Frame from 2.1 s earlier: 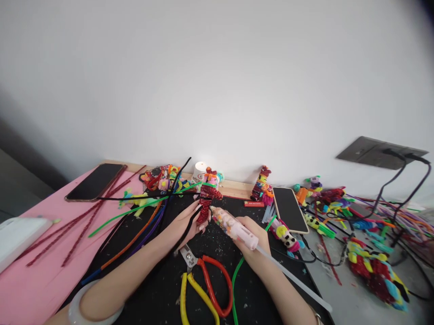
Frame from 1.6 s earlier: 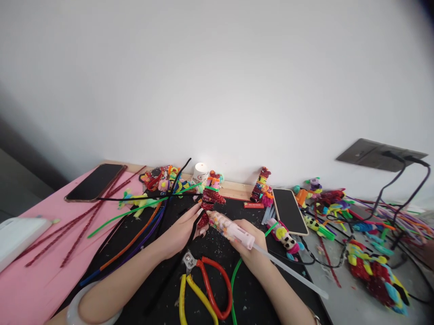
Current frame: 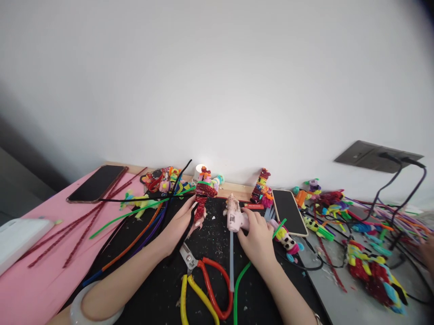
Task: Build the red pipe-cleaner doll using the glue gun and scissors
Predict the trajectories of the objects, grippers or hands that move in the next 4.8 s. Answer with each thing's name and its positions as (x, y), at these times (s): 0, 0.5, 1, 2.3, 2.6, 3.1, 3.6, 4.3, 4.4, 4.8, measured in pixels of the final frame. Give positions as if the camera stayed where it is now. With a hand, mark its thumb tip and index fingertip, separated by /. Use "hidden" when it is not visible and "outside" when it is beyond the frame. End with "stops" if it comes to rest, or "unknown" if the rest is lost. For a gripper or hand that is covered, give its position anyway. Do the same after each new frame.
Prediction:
red pipe-cleaner doll: (203, 195) (220, 208) (219, 209) (223, 214) stops
pink glue gun: (234, 215) (244, 223) stops
black pipe cleaner: (182, 238) (251, 280) (258, 270) (253, 260) (257, 251) (258, 252) (257, 254) (266, 256) (266, 257) (262, 273)
left hand: (201, 203)/(204, 195) (210, 220)/(211, 199) (211, 215)/(216, 204) (212, 221)/(218, 226) (210, 218)/(215, 226) (211, 221)/(214, 229) (215, 223)/(211, 228) (221, 229)/(214, 229) stops
right hand: (241, 226)/(241, 211) (229, 242)/(229, 245) (232, 232)/(231, 242) (229, 228)/(226, 236) (229, 227)/(224, 232) (229, 228)/(226, 237) (230, 228)/(226, 228) (230, 231)/(229, 232) (231, 230)/(229, 233) (229, 233)/(225, 234)

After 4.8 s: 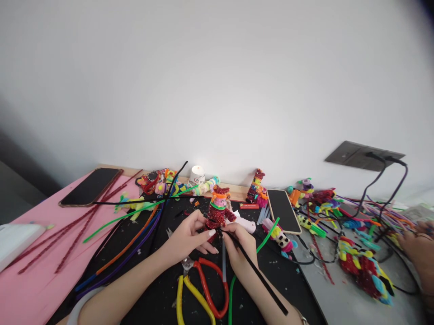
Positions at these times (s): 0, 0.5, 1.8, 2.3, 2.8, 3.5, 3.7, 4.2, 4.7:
red pipe-cleaner doll: (218, 212) (216, 214) (166, 182) (161, 182) (163, 182) (171, 183) (175, 185) (181, 188) (181, 188)
red and yellow scissors: (196, 281) (196, 281) (189, 276) (195, 273) (242, 246) (234, 237) (238, 226) (229, 222) (229, 221)
black pipe cleaner: (256, 270) (237, 273) (202, 203) (192, 202) (178, 202) (180, 208) (191, 216) (197, 224) (190, 220)
left hand: (217, 229)/(206, 228) (215, 232)/(204, 229) (181, 193)/(171, 197) (177, 190)/(169, 192) (176, 192)/(169, 196) (180, 195)/(174, 200) (185, 197)/(177, 200) (189, 200)/(180, 203) (188, 199)/(180, 202)
right hand: (224, 232)/(221, 233) (220, 238)/(217, 239) (198, 292)/(203, 273) (204, 282)/(210, 272) (249, 263)/(244, 258) (226, 240)/(226, 258) (225, 228)/(227, 236) (226, 231)/(232, 219) (226, 228)/(233, 223)

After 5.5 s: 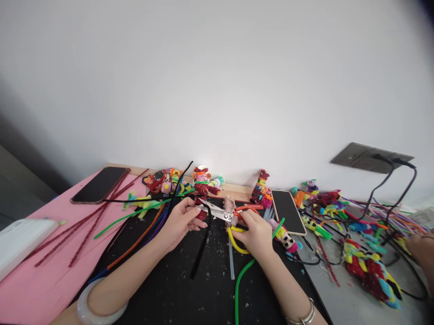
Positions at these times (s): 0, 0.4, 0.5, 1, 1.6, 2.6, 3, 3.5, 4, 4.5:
black pipe cleaner: (204, 240) (214, 237) (216, 222) (204, 231) (199, 226) (209, 177) (212, 182) (201, 188) (201, 203) (201, 208)

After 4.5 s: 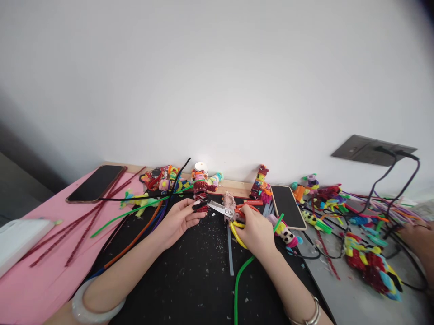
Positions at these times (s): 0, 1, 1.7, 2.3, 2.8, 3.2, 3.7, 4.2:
red pipe-cleaner doll: (200, 191) (201, 192) (201, 192) (202, 192) (205, 193) (205, 194) (196, 189) (190, 183)
red and yellow scissors: (233, 216) (232, 216) (232, 219) (231, 220) (231, 219) (230, 220) (238, 216) (242, 206)
black pipe cleaner: (199, 205) (198, 204) (202, 184) (203, 198) (200, 208) (208, 203) (193, 279) (193, 279)
left hand: (199, 205)/(196, 204) (200, 206)/(199, 207) (201, 204)/(196, 206) (199, 205)/(196, 206) (202, 209)/(200, 208) (202, 208)/(199, 209) (196, 201)/(192, 203) (193, 195)/(186, 199)
right hand: (236, 221)/(242, 218) (238, 221)/(240, 221) (234, 223)/(239, 224) (229, 225)/(237, 220) (231, 223)/(237, 221) (235, 222)/(237, 223) (242, 219)/(243, 221) (243, 212)/(248, 213)

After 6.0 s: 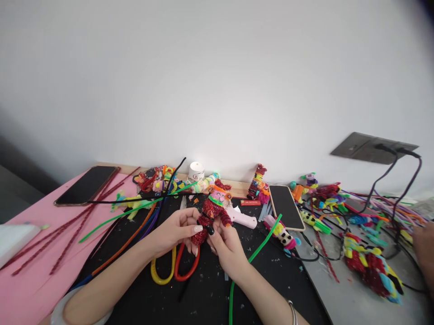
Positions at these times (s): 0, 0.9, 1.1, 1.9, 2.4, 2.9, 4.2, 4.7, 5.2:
red pipe-cleaner doll: (212, 211) (214, 209) (213, 209) (212, 208) (211, 208) (211, 208) (213, 208) (215, 209) (227, 210)
left hand: (206, 227)/(202, 227) (207, 230)/(208, 223) (207, 230)/(206, 223) (209, 226)/(203, 212) (208, 221)/(206, 208) (208, 221)/(206, 208) (210, 222)/(206, 210) (209, 222)/(198, 211) (206, 219)/(200, 214)
right hand: (210, 229)/(213, 240) (210, 226)/(210, 225) (211, 226)/(211, 237) (212, 225)/(210, 234) (212, 224)/(207, 227) (211, 225)/(208, 229) (211, 228)/(207, 230) (208, 228)/(206, 229) (217, 221)/(213, 225)

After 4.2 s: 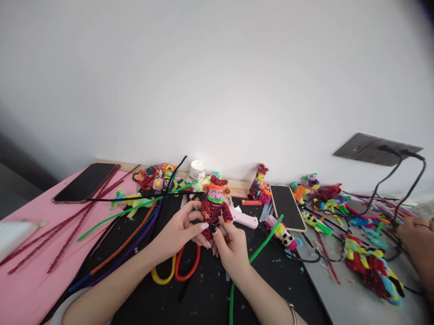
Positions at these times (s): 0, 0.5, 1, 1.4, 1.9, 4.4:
red pipe-cleaner doll: (214, 208) (216, 208) (229, 210) (231, 209) (230, 208) (208, 180)
left hand: (212, 222)/(207, 209) (210, 222)/(199, 210) (208, 218)/(201, 214) (198, 209)/(190, 214) (199, 212)/(194, 209) (197, 205)/(187, 201)
right hand: (213, 227)/(208, 230) (209, 227)/(207, 229) (218, 220)/(214, 225) (221, 218)/(216, 222) (219, 219)/(216, 222) (204, 195)/(206, 194)

